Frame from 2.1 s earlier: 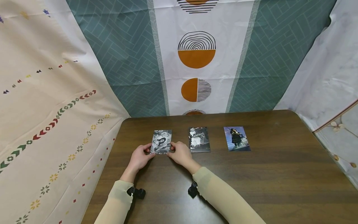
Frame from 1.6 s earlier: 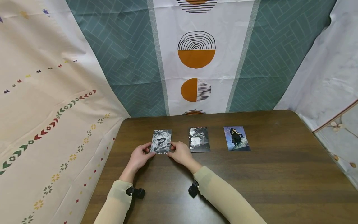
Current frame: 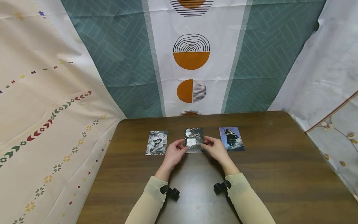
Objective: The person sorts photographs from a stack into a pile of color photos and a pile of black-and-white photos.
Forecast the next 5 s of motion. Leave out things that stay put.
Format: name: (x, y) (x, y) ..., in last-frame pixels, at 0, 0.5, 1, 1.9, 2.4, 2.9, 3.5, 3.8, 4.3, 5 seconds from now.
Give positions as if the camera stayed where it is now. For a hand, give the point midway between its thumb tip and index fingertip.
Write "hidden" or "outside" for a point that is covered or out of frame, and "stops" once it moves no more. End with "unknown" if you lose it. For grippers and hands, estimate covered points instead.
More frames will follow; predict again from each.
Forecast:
dark black-and-white photo with bright white patches: (194, 140) (195, 140) (194, 140) (194, 139) (194, 139) (194, 138) (192, 137) (188, 138) (182, 140) (170, 141)
left hand: (184, 144) (185, 145) (185, 147) (185, 146) (185, 145) (185, 145) (181, 145) (178, 145) (172, 147) (160, 148)
right hand: (202, 141) (203, 144) (203, 144) (202, 143) (202, 144) (201, 143) (199, 143) (196, 144) (189, 145) (177, 147)

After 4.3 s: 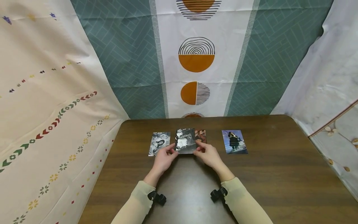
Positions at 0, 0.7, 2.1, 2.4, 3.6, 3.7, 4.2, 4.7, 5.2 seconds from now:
dark black-and-white photo with bright white patches: (186, 141) (173, 142) (158, 143) stops
left hand: (175, 149) (163, 148) (149, 151) stops
right hand: (193, 146) (180, 148) (163, 149) stops

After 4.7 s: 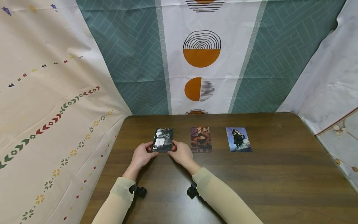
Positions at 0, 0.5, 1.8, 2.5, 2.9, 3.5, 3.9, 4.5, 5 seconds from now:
right hand: (168, 146) (168, 146) (173, 146) (193, 139) (206, 138) (211, 140) (210, 142) stops

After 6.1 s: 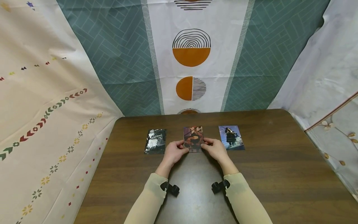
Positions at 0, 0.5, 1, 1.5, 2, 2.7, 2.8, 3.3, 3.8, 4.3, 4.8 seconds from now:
red and brown color photo: (194, 139) (193, 139) (193, 137) (192, 136) (192, 135) (197, 134) (200, 134) (215, 135) (229, 135) (231, 136) (231, 137)
left hand: (185, 145) (185, 145) (184, 144) (183, 142) (183, 141) (189, 141) (191, 141) (207, 141) (220, 141) (224, 142) (225, 143)
right hand: (201, 142) (201, 142) (202, 140) (201, 140) (201, 139) (206, 138) (209, 138) (222, 140) (235, 140) (238, 142) (239, 143)

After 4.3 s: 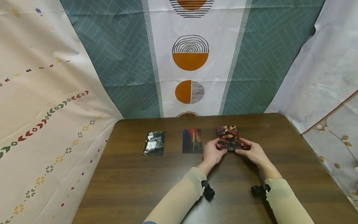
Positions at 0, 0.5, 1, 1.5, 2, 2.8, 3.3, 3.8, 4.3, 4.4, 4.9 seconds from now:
left hand: (222, 144) (222, 145) (222, 146) (222, 146) (222, 146) (222, 147) (222, 147) (221, 147) (210, 147) (206, 146) (188, 144)
right hand: (236, 144) (236, 145) (236, 146) (236, 147) (236, 147) (237, 148) (237, 147) (237, 145) (228, 142) (225, 141) (207, 141)

